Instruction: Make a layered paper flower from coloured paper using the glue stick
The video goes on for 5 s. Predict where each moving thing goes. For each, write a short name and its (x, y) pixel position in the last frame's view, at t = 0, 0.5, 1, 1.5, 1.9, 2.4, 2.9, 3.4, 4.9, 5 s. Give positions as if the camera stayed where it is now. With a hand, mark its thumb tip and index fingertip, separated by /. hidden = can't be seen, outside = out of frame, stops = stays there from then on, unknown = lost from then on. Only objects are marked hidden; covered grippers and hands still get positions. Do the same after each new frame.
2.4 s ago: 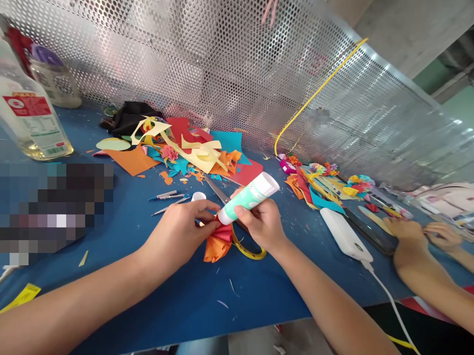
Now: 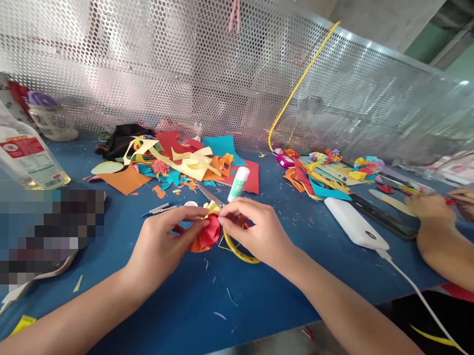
white and green glue stick: (238, 184) (238, 184) (238, 184) (238, 184) (238, 184) (238, 184) (238, 184) (265, 194) (249, 196) (259, 205)
layered yellow, red and orange paper flower: (207, 229) (208, 233) (207, 238) (212, 237) (207, 231) (204, 232) (203, 228) (201, 225) stops
left hand: (205, 221)/(207, 215) (208, 224)/(212, 218) (212, 224)/(213, 220) (212, 220)/(211, 216) (203, 215)/(199, 213) (200, 223)/(211, 223) (210, 235)/(213, 217) (207, 229)/(209, 216) (212, 224)/(205, 204) (213, 223)/(207, 206)
right hand: (223, 218)/(221, 221) (220, 225)/(221, 225) (223, 225)/(223, 231) (228, 228)/(227, 234) (223, 240)/(221, 244) (225, 226)/(231, 230) (254, 198)/(231, 179) (246, 199)/(243, 181) (234, 205)/(233, 196) (240, 210)/(236, 196)

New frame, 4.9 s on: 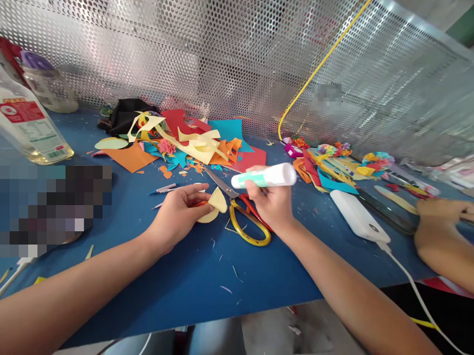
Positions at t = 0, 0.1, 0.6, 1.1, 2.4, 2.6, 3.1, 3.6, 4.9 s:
white and green glue stick: (263, 178) (276, 187) (236, 200) (223, 233) (247, 169) stops
layered yellow, red and orange paper flower: (211, 206) (211, 204) (207, 202) (206, 204) (210, 205) (209, 205) (208, 204) (205, 200) (220, 210)
left hand: (220, 204)/(212, 185) (221, 204)/(214, 188) (213, 196)/(210, 193) (212, 200)/(209, 199) (212, 196)/(213, 191) (213, 196)/(213, 191) (211, 196)/(214, 191) (207, 187)/(211, 188) (206, 216)/(224, 210)
right hand: (244, 187)/(243, 179) (251, 192)/(247, 179) (221, 211)/(222, 197) (210, 239)/(202, 216) (244, 182)/(236, 169) (249, 184)/(236, 167) (213, 225)/(205, 219) (223, 210)/(216, 205) (234, 206)/(233, 212)

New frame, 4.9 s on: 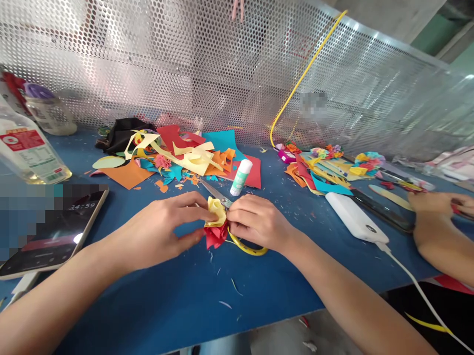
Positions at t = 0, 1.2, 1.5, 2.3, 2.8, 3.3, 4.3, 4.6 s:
layered yellow, red and orange paper flower: (216, 223) (220, 205) (219, 204) (207, 215) (211, 214) (212, 216) (211, 219) (210, 223)
left hand: (202, 230)/(220, 222) (205, 218)/(198, 212) (211, 223)/(204, 204) (207, 216)/(208, 218) (208, 222)/(216, 221) (208, 226)/(222, 226) (221, 232)/(202, 214) (213, 233)/(216, 208)
right hand: (229, 217)/(228, 224) (225, 223)/(231, 184) (222, 224)/(227, 192) (218, 216)/(215, 213) (218, 212)/(215, 211) (216, 212)/(210, 215) (220, 215)/(223, 227) (222, 220)/(223, 227)

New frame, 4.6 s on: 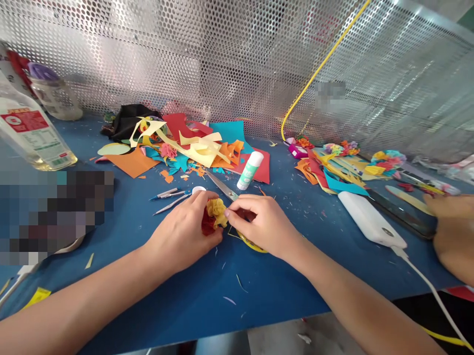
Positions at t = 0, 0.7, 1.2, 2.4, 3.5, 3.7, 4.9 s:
layered yellow, red and orange paper flower: (215, 216) (206, 206) (204, 201) (210, 204) (208, 199) (204, 199) (210, 196)
left hand: (217, 226)/(221, 201) (214, 211)/(200, 188) (219, 214)/(210, 194) (226, 215)/(220, 199) (228, 208)/(220, 191) (226, 211)/(219, 192) (225, 199)/(218, 187)
right hand: (227, 213)/(229, 220) (223, 218)/(221, 205) (221, 213)/(215, 199) (224, 205)/(227, 212) (228, 206)/(225, 205) (224, 211)/(219, 210) (234, 211)/(233, 208)

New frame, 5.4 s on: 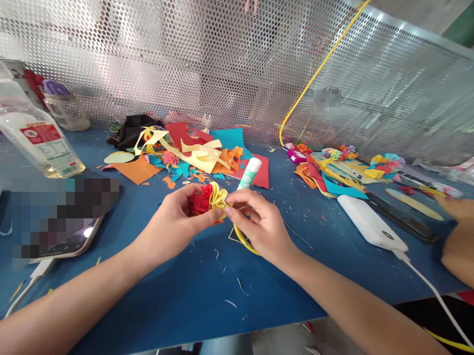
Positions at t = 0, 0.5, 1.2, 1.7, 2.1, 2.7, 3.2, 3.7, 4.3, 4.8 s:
layered yellow, red and orange paper flower: (208, 200) (212, 197) (209, 201) (209, 195) (212, 198) (216, 197) (218, 195) (214, 192) (217, 195) (214, 197)
left hand: (226, 214)/(217, 200) (221, 196)/(220, 188) (211, 184)/(218, 188) (204, 183)/(214, 183) (206, 182)/(218, 186) (206, 186)/(211, 182) (210, 190)/(208, 179) (201, 183)/(201, 174) (214, 206)/(207, 187) (211, 201)/(201, 185)
right hand: (227, 211)/(226, 205) (243, 200)/(234, 195) (230, 204)/(224, 187) (227, 208)/(228, 181) (225, 214)/(227, 185) (235, 208)/(235, 196) (234, 210)/(239, 203) (234, 206)/(237, 199) (230, 212)/(234, 205) (229, 212)/(234, 205)

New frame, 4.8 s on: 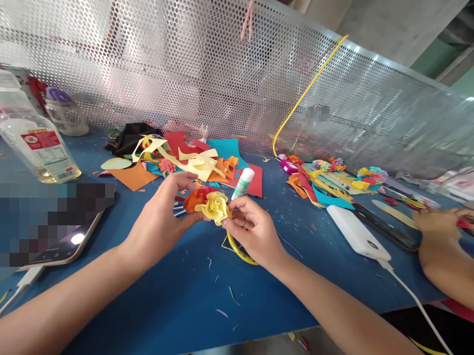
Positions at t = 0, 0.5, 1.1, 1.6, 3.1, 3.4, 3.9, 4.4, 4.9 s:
layered yellow, red and orange paper flower: (209, 206) (206, 213) (206, 210) (209, 210) (212, 229) (209, 227) (210, 226) (205, 225) (208, 240)
left hand: (206, 209)/(198, 194) (198, 214)/(188, 201) (207, 207)/(202, 203) (207, 214)/(208, 200) (211, 223)/(222, 207) (214, 219)/(217, 212) (212, 219)/(215, 209) (209, 211)/(209, 209) (216, 223)/(219, 227)
right hand: (223, 221)/(228, 213) (218, 220)/(223, 217) (214, 228)/(223, 221) (212, 233)/(222, 225) (219, 221)/(225, 222) (216, 227)/(223, 221) (217, 222)/(224, 223) (255, 204)/(238, 181) (252, 194)/(236, 179)

